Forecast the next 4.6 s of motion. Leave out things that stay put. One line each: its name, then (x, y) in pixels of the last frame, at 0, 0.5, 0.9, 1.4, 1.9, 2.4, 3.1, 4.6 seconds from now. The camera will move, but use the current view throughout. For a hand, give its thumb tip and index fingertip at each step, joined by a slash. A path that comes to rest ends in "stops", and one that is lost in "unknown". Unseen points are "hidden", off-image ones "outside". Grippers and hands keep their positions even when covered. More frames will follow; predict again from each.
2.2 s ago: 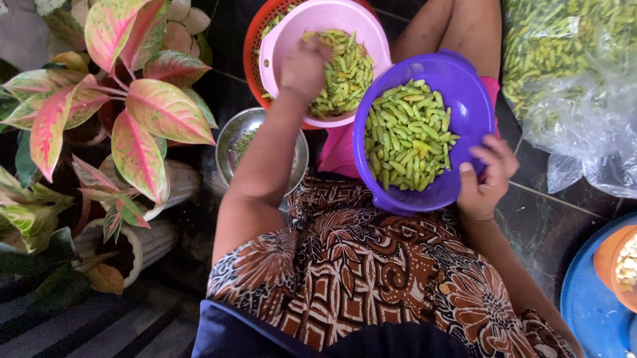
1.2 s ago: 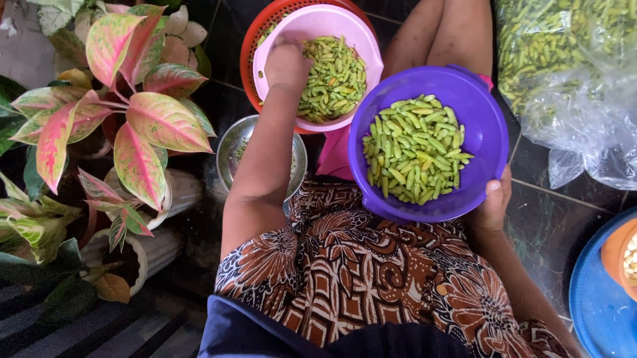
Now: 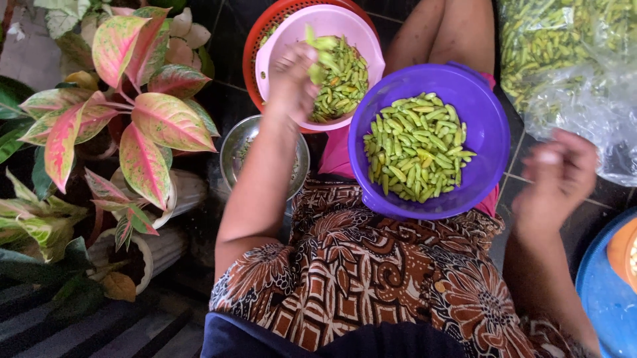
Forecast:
handful of green chilies: (317, 56) (417, 133) (421, 145) (422, 149) (421, 142) (417, 150) (422, 148) (425, 162)
left hand: (311, 52)/(311, 53) (409, 136)/(409, 133) (421, 151)/(419, 146) (416, 140)/(415, 136) (418, 145)/(417, 140) (420, 149)/(422, 144) (412, 133)/(414, 127) (419, 144)/(416, 139)
right hand: (544, 150)/(560, 135) (436, 134)/(436, 125) (432, 133)/(428, 133) (426, 156)/(428, 151) (430, 139)/(428, 130) (427, 144)/(427, 136) (420, 154)/(418, 145) (421, 155)/(421, 164)

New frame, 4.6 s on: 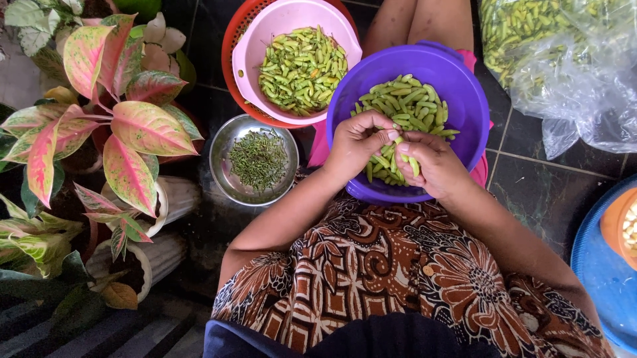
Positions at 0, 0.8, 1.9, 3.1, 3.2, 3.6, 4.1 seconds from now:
handful of green chilies: (404, 151) (386, 146) hidden hidden hidden hidden hidden
small bunch of green chilies: hidden hidden hidden hidden (290, 67) (339, 103) (388, 124)
left hand: (396, 133)/(393, 128) (392, 128)/(388, 123) (245, 138)/(250, 142) (296, 84)/(283, 72) (292, 75)/(286, 73) (336, 111)/(345, 108) (382, 130)/(375, 141)
right hand: (399, 144)/(400, 153) (379, 153)/(384, 156) (392, 162)/(374, 133) (397, 165)/(390, 150) (398, 165)/(391, 150) (395, 136)/(386, 117) (389, 132)/(397, 128)

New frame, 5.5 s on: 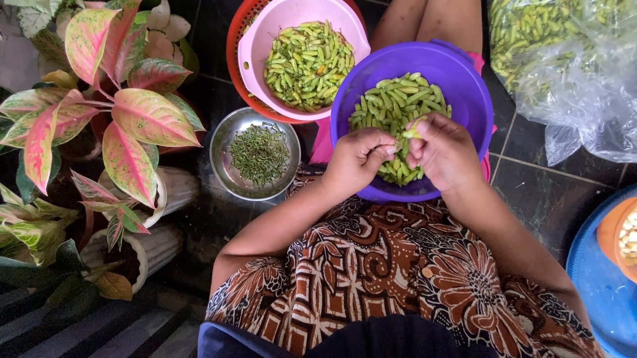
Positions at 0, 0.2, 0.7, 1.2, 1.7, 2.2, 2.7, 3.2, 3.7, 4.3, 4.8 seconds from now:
small bunch of green chilies: hidden hidden hidden hidden hidden hidden hidden (384, 144) (400, 146) hidden hidden
left hand: (392, 146)/(395, 150) (350, 140)/(353, 139) (274, 112)/(266, 99) (336, 89)/(345, 59) (285, 58)/(289, 36) (309, 53)/(308, 48) (310, 67)/(304, 54) (402, 157)/(409, 134) (384, 149)/(380, 147) (273, 89)/(271, 72) (278, 57)/(275, 56)
right hand: (421, 125)/(417, 127) (408, 146)/(408, 117) (421, 153)/(420, 141) (426, 155)/(428, 140) (428, 156)/(429, 142) (427, 155)/(429, 142) (427, 155)/(428, 141) (403, 143)/(383, 134) (395, 147)/(406, 151) (415, 156)/(418, 136) (416, 153)/(419, 135)

